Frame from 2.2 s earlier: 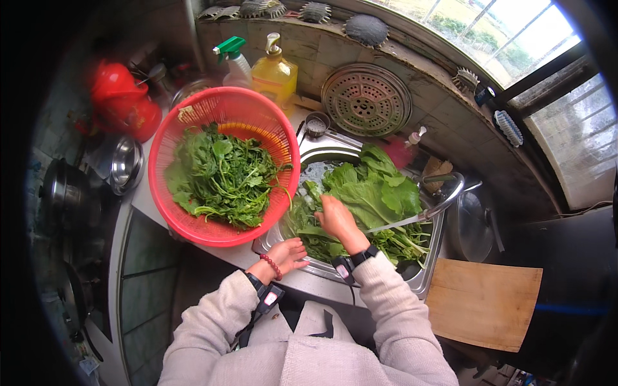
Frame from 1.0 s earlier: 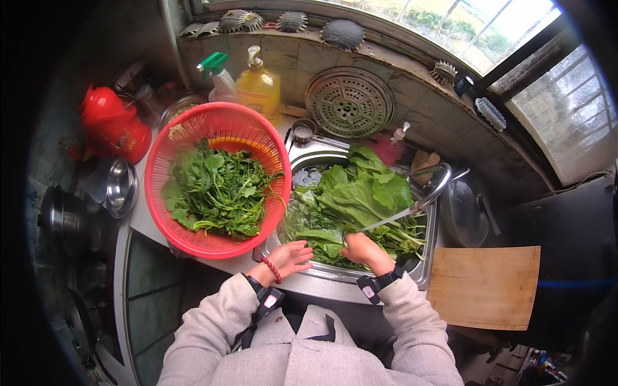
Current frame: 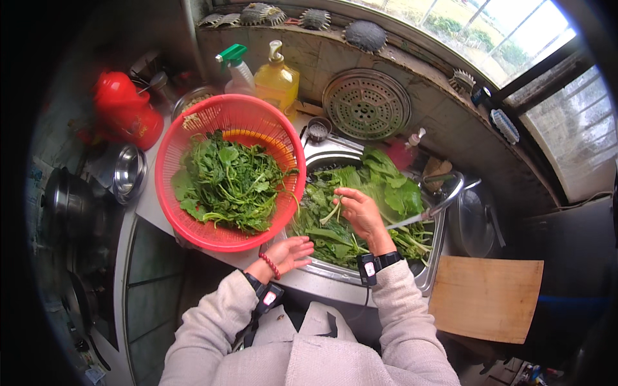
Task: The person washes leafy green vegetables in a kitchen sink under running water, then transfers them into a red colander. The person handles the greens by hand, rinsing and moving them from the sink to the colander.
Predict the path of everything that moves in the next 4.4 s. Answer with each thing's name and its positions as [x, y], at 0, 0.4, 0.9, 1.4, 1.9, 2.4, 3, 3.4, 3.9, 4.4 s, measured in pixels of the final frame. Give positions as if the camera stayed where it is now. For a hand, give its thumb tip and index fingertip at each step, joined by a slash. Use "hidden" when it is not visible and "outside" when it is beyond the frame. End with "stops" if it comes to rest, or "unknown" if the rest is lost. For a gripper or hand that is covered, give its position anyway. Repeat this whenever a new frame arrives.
bunch of long-stemmed leafy greens: [328, 239] [328, 239] [328, 239] [328, 239] [328, 239] [328, 239] [328, 239] [364, 242] [339, 243] [336, 241]
large crinkled green leaf: [382, 166] [382, 166] [382, 166] [382, 166] [383, 169] [403, 167] stops
left hand: [301, 240]/[308, 239] [320, 240]/[320, 239] [341, 247]/[340, 244] [341, 245]/[335, 240] [340, 244]/[333, 239] [341, 245]/[334, 240] [331, 244]/[324, 245] [336, 220]/[326, 215] [309, 231]/[301, 235] [308, 228]/[298, 222]
right hand: [342, 202]/[338, 192] [364, 256]/[356, 250] [421, 198]/[421, 191] [374, 208]/[387, 196] [400, 176]/[406, 170] [410, 183]/[413, 182] [381, 236]/[378, 220] [352, 240]/[337, 233] [343, 247]/[329, 234] [341, 248]/[328, 236]

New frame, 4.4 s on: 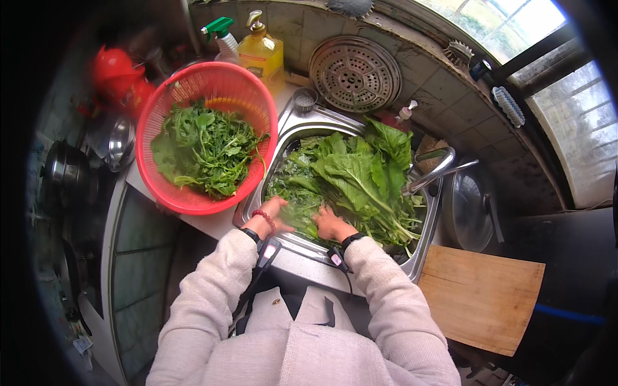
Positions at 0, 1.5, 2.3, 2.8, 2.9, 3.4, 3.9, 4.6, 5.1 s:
bunch of long-stemmed leafy greens: [301, 210] [318, 206] [317, 227] [316, 224] [316, 215] [323, 201] [315, 224] [322, 199] [309, 218]
left hand: [288, 202]/[281, 195] [300, 204]/[299, 201] [309, 235]/[320, 211] [303, 216]/[311, 209] [300, 215]/[307, 207] [301, 202]/[309, 192] [289, 229]/[295, 223] [297, 206]/[306, 198] [297, 225]/[302, 213]
right hand: [324, 227]/[312, 213] [341, 224]/[330, 213] [335, 246]/[327, 234] [333, 235]/[328, 229] [342, 234]/[332, 226] [346, 234]/[337, 220] [327, 236]/[319, 227] [346, 231]/[330, 218] [312, 235]/[307, 218]

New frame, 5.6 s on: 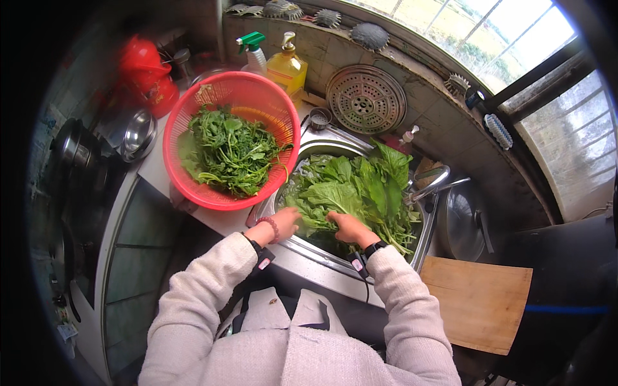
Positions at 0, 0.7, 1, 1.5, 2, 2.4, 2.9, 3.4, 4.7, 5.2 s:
bunch of long-stemmed leafy greens: [323, 206] [343, 171] [347, 164] [348, 180] [358, 175] [361, 164] [364, 148] [236, 115] [230, 133] [234, 137]
left hand: [296, 229]/[300, 217] [309, 223]/[312, 210] [312, 224]/[315, 211] [312, 229]/[315, 215] [308, 232]/[311, 216] [328, 233]/[330, 209] [310, 230]/[312, 206] [280, 228]/[282, 207] [245, 218]/[253, 203] [290, 233]/[291, 227]
right hand: [338, 233]/[328, 218] [379, 206]/[370, 178] [381, 202]/[376, 173] [369, 215]/[368, 191] [382, 212]/[383, 185] [380, 210]/[385, 183] [376, 195]/[387, 166] [249, 157]/[251, 122] [232, 123]/[251, 113] [344, 229]/[353, 219]

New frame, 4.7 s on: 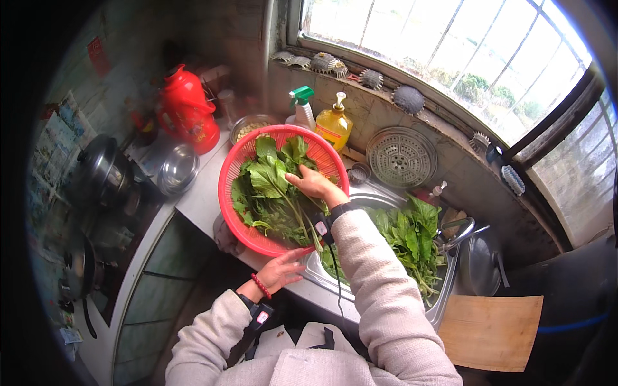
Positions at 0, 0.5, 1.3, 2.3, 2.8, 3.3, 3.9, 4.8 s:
bunch of broad leafy greens: [333, 259] [367, 262] [352, 271] [326, 265] [342, 266] [363, 276] [357, 277] [358, 273]
left hand: [298, 265]/[303, 251] [335, 278]/[332, 273] [348, 290]/[365, 267] [343, 293]/[356, 277] [343, 291]/[358, 273] [343, 278]/[362, 264] [338, 280]/[339, 277] [349, 272]/[349, 267]
right hand: [286, 175]/[300, 165] [379, 274]/[386, 264] [372, 296]/[363, 274] [336, 226]/[329, 230] [378, 239]/[367, 240] outside [383, 311]/[380, 301] [376, 283]/[370, 270]

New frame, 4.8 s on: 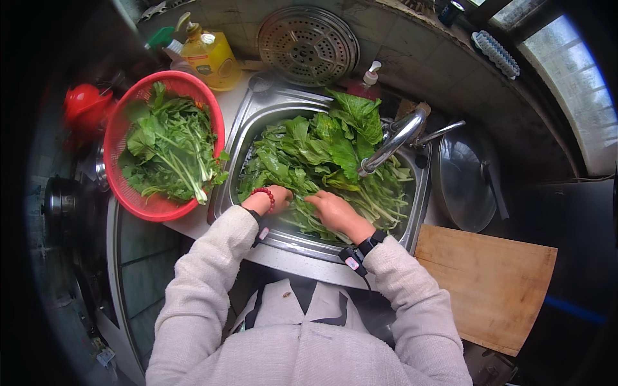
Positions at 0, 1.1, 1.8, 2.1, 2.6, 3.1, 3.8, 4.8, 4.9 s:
bunch of broad leafy greens: [301, 203] [280, 195] [285, 194] [292, 192] [301, 200] [307, 209] [302, 192] [303, 201] [304, 200]
left hand: [286, 205]/[289, 198] [268, 213]/[269, 205] [270, 217]/[273, 208] [269, 217]/[271, 208] [288, 226]/[301, 210] [289, 216]/[295, 211] [272, 198]/[281, 185] [284, 200]/[294, 189] [277, 198]/[292, 188]
right hand: [320, 214]/[308, 199] [297, 197]/[293, 194] [312, 204]/[306, 197] [326, 197]/[318, 186] [331, 229]/[308, 213] [326, 214]/[313, 207] [338, 204]/[316, 189] [330, 211]/[309, 197] [338, 210]/[312, 193]

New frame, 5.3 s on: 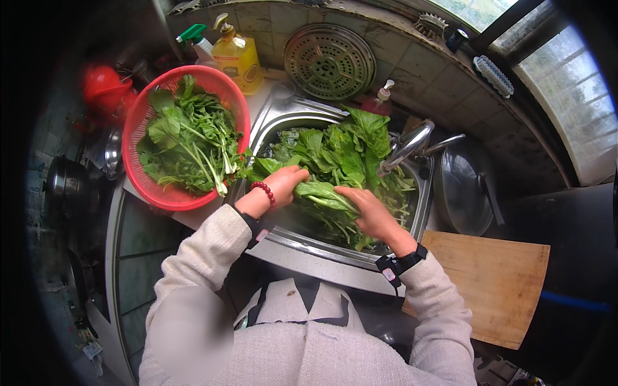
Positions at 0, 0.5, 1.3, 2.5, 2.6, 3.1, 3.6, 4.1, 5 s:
bunch of broad leafy greens: [317, 193] [307, 216] [320, 190] [306, 214] [305, 213] [306, 186] [318, 203] [313, 216] [322, 198]
left hand: [288, 190]/[305, 179] [294, 231]/[304, 199] [284, 184]/[297, 175] [290, 213]/[291, 207] [290, 212]/[291, 205] [276, 189]/[279, 177] [302, 209]/[317, 179] [299, 235]/[312, 200] [292, 198]/[312, 184]
right hand: [360, 217]/[338, 189] [332, 232]/[313, 216] [359, 206]/[338, 188] [329, 221]/[311, 208] [329, 220]/[311, 208] [346, 209]/[322, 188] [335, 212]/[341, 188] [333, 240]/[316, 220] [358, 225]/[343, 207]

